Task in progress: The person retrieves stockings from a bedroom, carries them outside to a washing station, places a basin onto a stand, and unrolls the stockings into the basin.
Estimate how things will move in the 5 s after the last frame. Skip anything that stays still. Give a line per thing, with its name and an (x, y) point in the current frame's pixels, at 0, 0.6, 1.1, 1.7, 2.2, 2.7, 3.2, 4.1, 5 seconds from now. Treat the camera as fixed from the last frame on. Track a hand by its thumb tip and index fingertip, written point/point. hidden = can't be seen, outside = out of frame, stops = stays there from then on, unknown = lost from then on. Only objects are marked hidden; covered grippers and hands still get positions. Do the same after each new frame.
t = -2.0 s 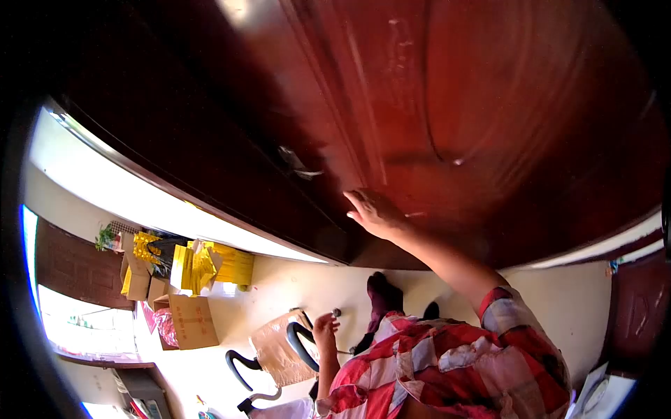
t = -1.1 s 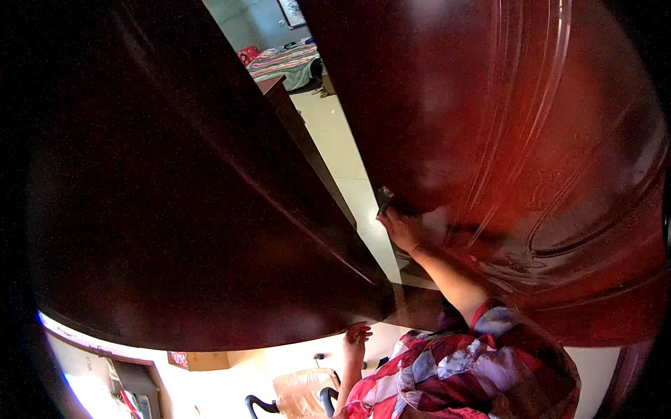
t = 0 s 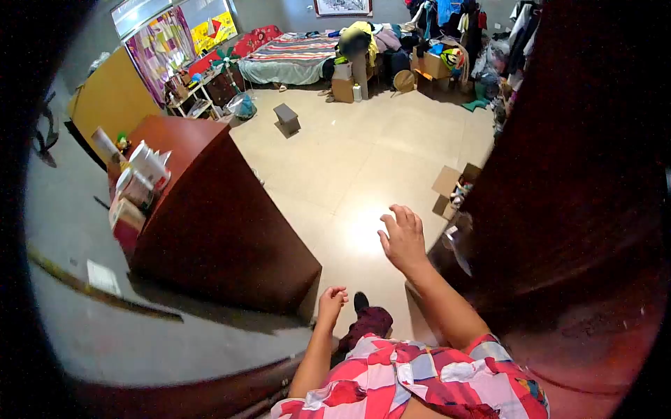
lime green packet: hidden hidden (341, 61) (341, 61) (341, 61) (341, 61) (341, 61) (340, 58) (329, 46)
left hand: (343, 293)/(344, 290) (337, 178)/(339, 177) (316, 209)/(318, 212) (300, 102)/(301, 104) (305, 97)/(306, 99) (288, 76)/(288, 77) (314, 59)/(315, 61) stops
right hand: (384, 234)/(386, 218) (463, 252)/(466, 248) (391, 133)/(393, 134) (385, 112)/(387, 115) (368, 79)/(370, 81) (336, 68)/(338, 70) (338, 60)/(338, 63) (341, 57)/(344, 61) (328, 56)/(331, 56)

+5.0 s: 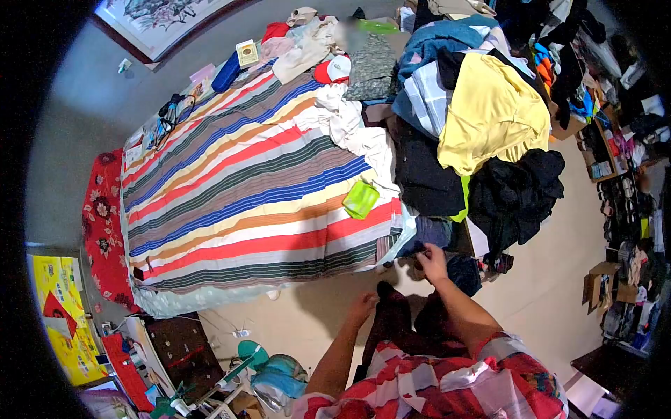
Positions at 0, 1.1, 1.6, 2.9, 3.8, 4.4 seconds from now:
dark navy garment: (461, 274) (445, 279) (387, 263) (361, 184) stops
bunch of beige stockings: hidden (477, 269) (477, 269) (454, 283) (451, 280) (457, 281)
left hand: (374, 300)/(373, 294) (438, 292)/(435, 291) (401, 269)/(395, 256) (459, 285)/(457, 280) (451, 276)/(452, 270) (458, 290)/(462, 282)
right hand: (419, 256)/(426, 245) (460, 302)/(467, 289) (477, 295)/(479, 282) (468, 290)/(471, 281) (475, 280)/(473, 276) (467, 287)/(470, 280)

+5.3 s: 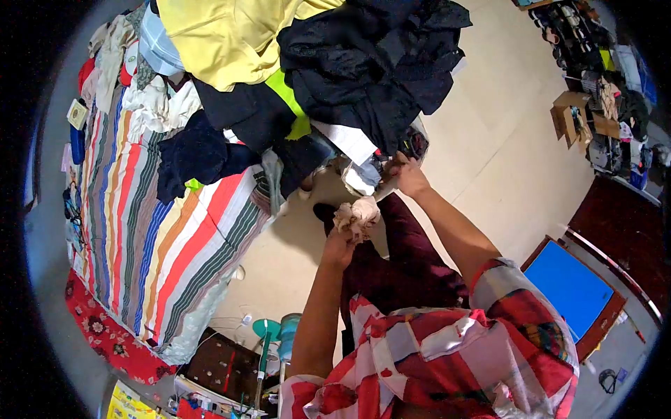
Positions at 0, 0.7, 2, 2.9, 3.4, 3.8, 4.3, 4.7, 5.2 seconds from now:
bunch of beige stockings: (356, 217) (360, 208) (356, 217) (355, 237) (345, 240) (338, 252) (340, 252) (336, 255) (334, 262)
bunch of grey, black and red socks: (367, 171) (367, 171) (367, 171) (367, 171) (367, 171) (367, 171) (372, 175) (395, 163) (412, 143)
left hand: (348, 218)/(351, 210) (359, 224)/(359, 209) (351, 215)/(358, 201) (353, 223)/(357, 225) (340, 229)/(347, 229) (335, 247)/(340, 240) (335, 243)/(342, 239) (331, 245)/(337, 242) (327, 254)/(325, 245)
right hand: (397, 174)/(391, 173) (379, 219)/(374, 210) (373, 242)/(368, 232) (393, 176)/(391, 161) (395, 164)/(392, 156) (380, 162)/(392, 137) (380, 178)/(377, 159) (408, 161)/(419, 147) (413, 147)/(427, 140)

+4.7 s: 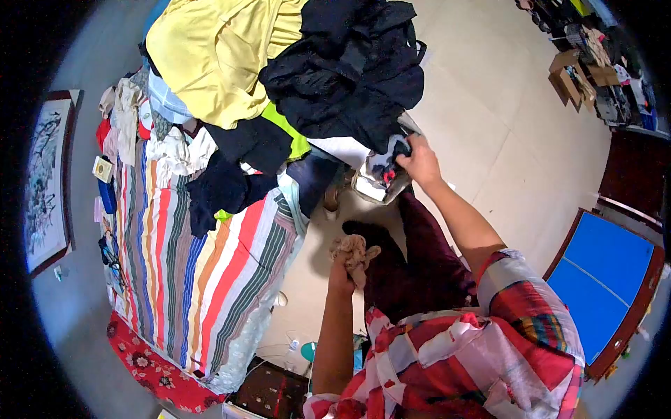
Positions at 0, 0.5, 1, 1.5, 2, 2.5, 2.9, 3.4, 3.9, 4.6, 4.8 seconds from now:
bunch of beige stockings: (353, 256) (354, 264) (353, 269) (355, 271) (358, 272) (363, 273) (362, 272) (369, 258) (373, 250) (366, 242) (363, 242)
yellow cream tube: hidden (366, 171) (366, 171) (366, 171) (366, 171) (366, 171) (366, 171) (366, 171) (366, 171) (381, 171) (387, 161)
bunch of grey, black and red socks: (390, 160) (405, 139) (412, 140) stops
left hand: (347, 247)/(353, 244) (346, 257)/(345, 250) (351, 261)/(353, 259) (351, 264)/(355, 257) (350, 263)/(353, 257) (353, 266)/(358, 265) (358, 265)/(359, 260) (361, 252)/(366, 246) (369, 247)/(372, 240) (364, 241)/(368, 232) (361, 240)/(364, 233)
right hand: (403, 156)/(410, 141) (406, 143)/(418, 133) (372, 181)/(362, 174) (404, 186)/(403, 181) (400, 177)/(398, 160) (377, 166)/(379, 165) (384, 167)/(381, 163) (388, 163)/(379, 160) (386, 168)/(378, 166) (400, 164)/(389, 161) (405, 162)/(394, 157)

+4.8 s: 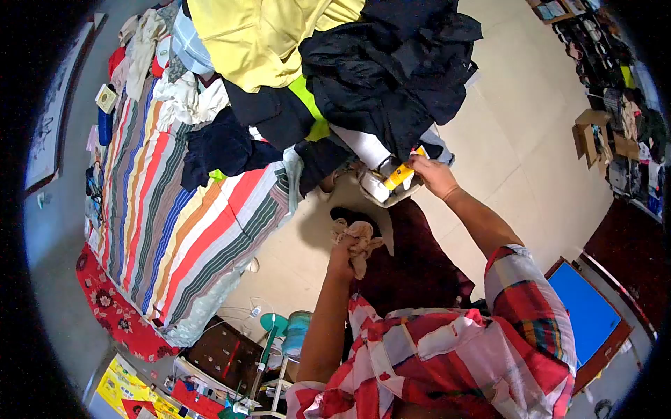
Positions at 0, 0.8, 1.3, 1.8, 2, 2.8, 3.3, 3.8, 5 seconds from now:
bunch of beige stockings: (356, 241) (381, 213) (349, 275) (354, 354) (391, 352) (498, 385) (515, 362) (540, 351) (633, 220)
yellow cream tube: (404, 170) (401, 157) (408, 250) (412, 366) (462, 351) (549, 380) (558, 361) (577, 351) (642, 298)
left hand: (355, 238)/(359, 232) (383, 215)/(386, 202) (331, 275)/(370, 237) (346, 367)/(380, 322) (375, 366)/(406, 316) (502, 393)/(515, 366) (517, 369)/(527, 344) (538, 362)/(555, 329) (634, 224)/(635, 210)
right hand: (419, 173)/(410, 166) (409, 170)/(410, 162) (421, 253)/(415, 232) (425, 346)/(421, 322) (510, 362)/(523, 336) (569, 359)/(562, 355) (573, 351)/(576, 332) (582, 340)/(583, 318) (634, 299)/(641, 280)

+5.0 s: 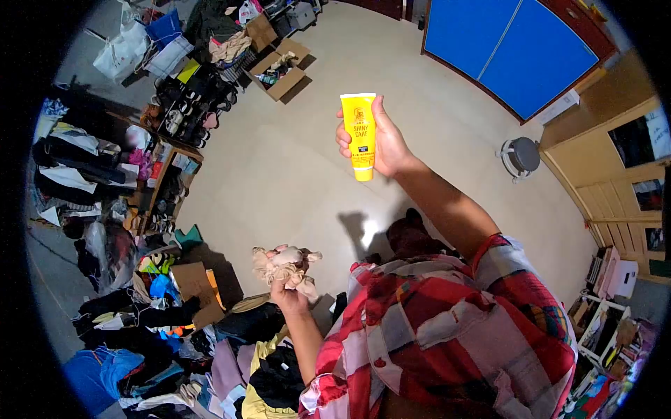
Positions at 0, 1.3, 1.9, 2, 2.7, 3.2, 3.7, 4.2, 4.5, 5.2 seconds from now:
bunch of beige stockings: (285, 268) (333, 195) (339, 197) (337, 196) (318, 284) (359, 362) (374, 380) (363, 351) (361, 322) (414, 314)
yellow cream tube: (360, 134) (391, 77) (373, 110) (367, 123) (345, 240) (354, 342) (371, 368) (366, 358) stops
left hand: (287, 274)/(275, 253) (331, 201)/(320, 180) (338, 202)/(322, 182) (339, 201)/(328, 180) (334, 286)/(319, 270) (359, 368)/(350, 364) (371, 382)/(367, 380) (361, 353)/(359, 352) (360, 325)/(355, 325) (407, 312)/(398, 319)
right hand: (384, 95)/(343, 118) (426, 28)/(391, 44) (387, 63)/(363, 79) (374, 77)/(355, 95) (323, 260)/(333, 257) (314, 292)/(318, 292) (316, 290)/(320, 290) (337, 246)/(341, 248) (368, 205)/(371, 208) (397, 153)/(399, 158)

